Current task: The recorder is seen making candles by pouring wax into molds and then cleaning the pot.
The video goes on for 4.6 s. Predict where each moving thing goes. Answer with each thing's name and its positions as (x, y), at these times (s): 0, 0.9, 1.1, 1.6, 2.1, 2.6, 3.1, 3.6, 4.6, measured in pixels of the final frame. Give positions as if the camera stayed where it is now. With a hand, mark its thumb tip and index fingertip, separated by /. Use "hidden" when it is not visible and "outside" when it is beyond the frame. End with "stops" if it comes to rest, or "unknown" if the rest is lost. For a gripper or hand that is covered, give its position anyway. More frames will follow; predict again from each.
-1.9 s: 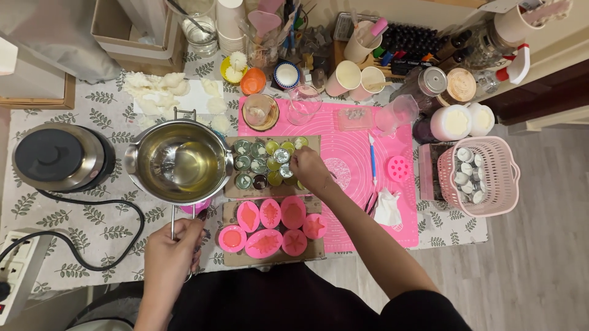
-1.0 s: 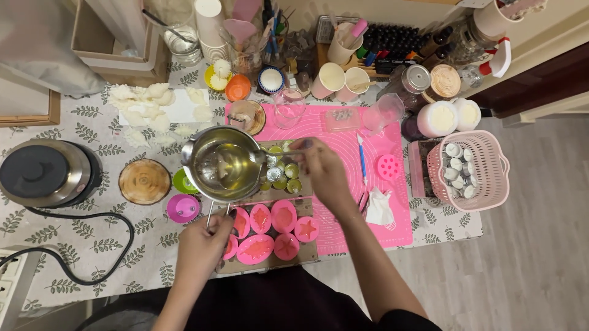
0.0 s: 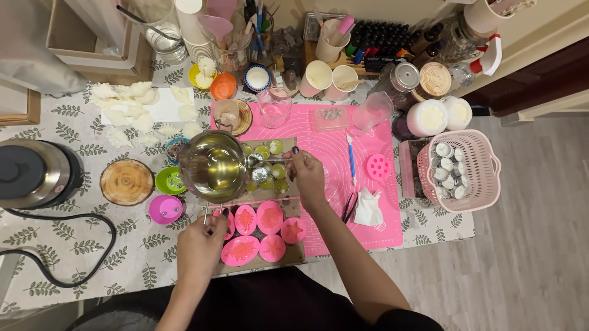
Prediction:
steel melting pot with wire handle: (214, 166) (218, 163) (222, 162) (214, 160) (216, 159) (223, 157) stops
small metal spoon: (271, 160) (260, 156) (249, 165) (271, 160) (273, 157) (253, 162) (279, 159) (254, 158) (273, 158)
left hand: (223, 216)/(220, 228) (227, 213)/(224, 225) (230, 211)/(227, 218) (227, 207)/(224, 219) (228, 206)/(225, 219) (232, 204)/(228, 211) stops
right hand: (295, 151)/(284, 158) (284, 151)/(274, 156) (271, 156)/(264, 161) (297, 150)/(286, 156) (292, 158)/(286, 156) (275, 152)/(266, 159) (305, 153)/(294, 159) (276, 152)/(268, 154) (289, 161)/(285, 161)

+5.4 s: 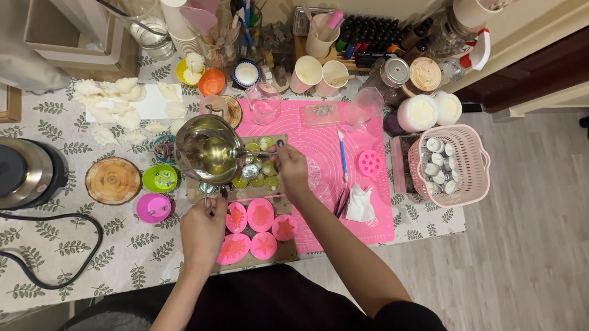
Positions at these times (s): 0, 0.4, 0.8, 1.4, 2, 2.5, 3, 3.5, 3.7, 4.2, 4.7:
small metal spoon: (252, 154) (264, 156) (240, 151) (258, 153) (261, 151) (241, 154) (263, 151) (259, 148) (242, 146) (248, 153) (260, 153)
right hand: (280, 144)/(269, 151) (281, 152)/(275, 154) (262, 147)/(255, 148) (285, 145)/(274, 150) (278, 154)/(274, 151) (264, 146)/(255, 152) (290, 144)/(279, 150) (277, 148)/(272, 148) (263, 138)/(256, 144) (271, 143)/(261, 150) (283, 147)/(274, 153)

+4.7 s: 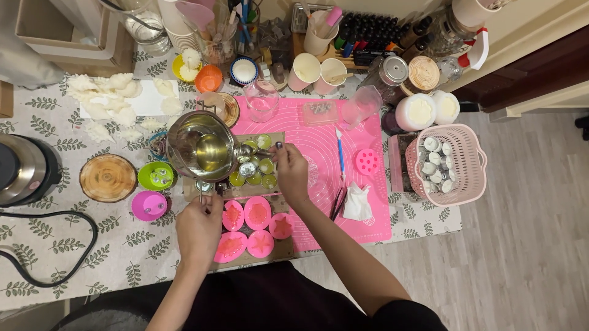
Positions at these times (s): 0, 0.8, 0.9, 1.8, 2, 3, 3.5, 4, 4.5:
steel melting pot with wire handle: (202, 146) (213, 150) (216, 152) (213, 160) stops
small metal spoon: (258, 152) (240, 156) (242, 159) (265, 165) (248, 162) (265, 165) (246, 165) (267, 168) (248, 162)
left hand: (217, 196)/(213, 205) (223, 200)/(219, 206) (226, 202)/(221, 210) (225, 209)/(220, 218) stops
right hand: (281, 146)/(272, 152) (263, 146)/(255, 153) (266, 149)/(257, 156) (284, 164)/(277, 168) (269, 158)/(262, 162) (285, 166)/(277, 169) (271, 158)/(261, 165) (294, 161)/(284, 169) (268, 159)/(260, 161)

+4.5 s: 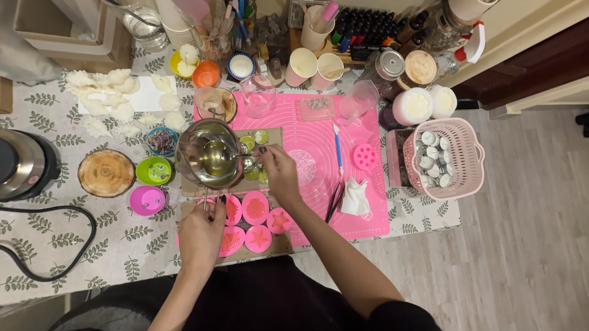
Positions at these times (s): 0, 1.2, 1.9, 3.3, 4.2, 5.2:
small metal spoon: (245, 155) (251, 157) (260, 160) (258, 160) (238, 161) (261, 163)
right hand: (264, 153)/(257, 155) (273, 151)/(265, 156) (281, 150)/(271, 158) (283, 152)/(273, 159) (259, 151)/(251, 158) (277, 165)/(272, 163)

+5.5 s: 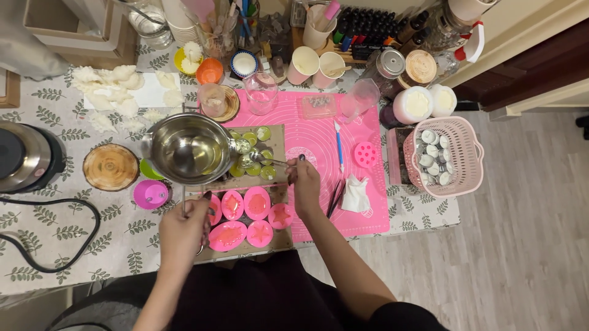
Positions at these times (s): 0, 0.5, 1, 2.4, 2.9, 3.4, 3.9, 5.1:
steel melting pot with wire handle: (190, 149) (125, 164) (134, 162) (140, 163) (141, 160) (151, 157) (165, 152) (152, 155)
small metal spoon: (272, 161) (270, 164) (270, 160) (231, 148) (212, 148) (199, 141) (199, 154) (200, 126)
left hand: (206, 201)/(208, 219) (157, 215)/(162, 229) (156, 212)/(161, 231) (165, 214)/(169, 220) (165, 213)/(168, 222) (172, 210)/(174, 217) (183, 207)/(183, 213) (173, 206)/(174, 216)
right hand: (301, 160)/(291, 164) (289, 170)/(282, 172) (300, 165)/(287, 164) (256, 137)/(245, 143) (228, 145)/(222, 146) (221, 129)/(211, 137) (227, 138)/(218, 145) (221, 115)/(213, 118)

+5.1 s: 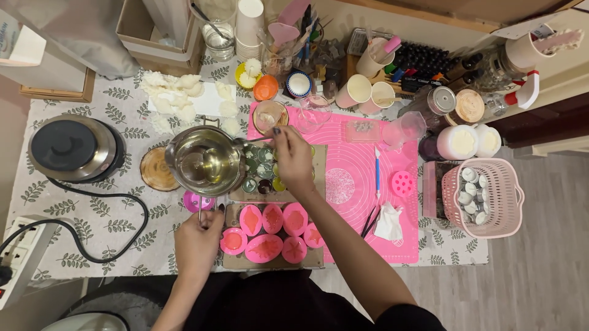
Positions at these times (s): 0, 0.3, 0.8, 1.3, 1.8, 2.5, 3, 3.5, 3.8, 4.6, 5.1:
steel melting pot with wire handle: (205, 161) (219, 156) (223, 158) (213, 163) (214, 164) (223, 163) (212, 166) (202, 169) (209, 182) (220, 212) (222, 213)
small metal spoon: (257, 140) (247, 153) (268, 152) (286, 151) (280, 150) (254, 165) (297, 160) (287, 167) (252, 177) (249, 207) (243, 212)
left hand: (219, 213)/(217, 222) (228, 210)/(226, 219) (231, 210)/(228, 219) (225, 216)/(221, 224) (226, 217)/(223, 223) (231, 216)/(227, 224) (224, 219)/(222, 228) (217, 223)/(216, 232) (218, 236)/(216, 249) (221, 270)/(213, 276) (223, 270)/(214, 278)
right hand: (279, 132)/(269, 133) (269, 140)/(260, 146) (294, 142)/(283, 146) (308, 142)/(298, 147) (298, 147)/(290, 148) (279, 151)/(268, 158) (313, 153)/(302, 157) (302, 162)/(293, 164) (282, 166)/(270, 172) (273, 195)/(264, 199) (271, 197)/(262, 204)

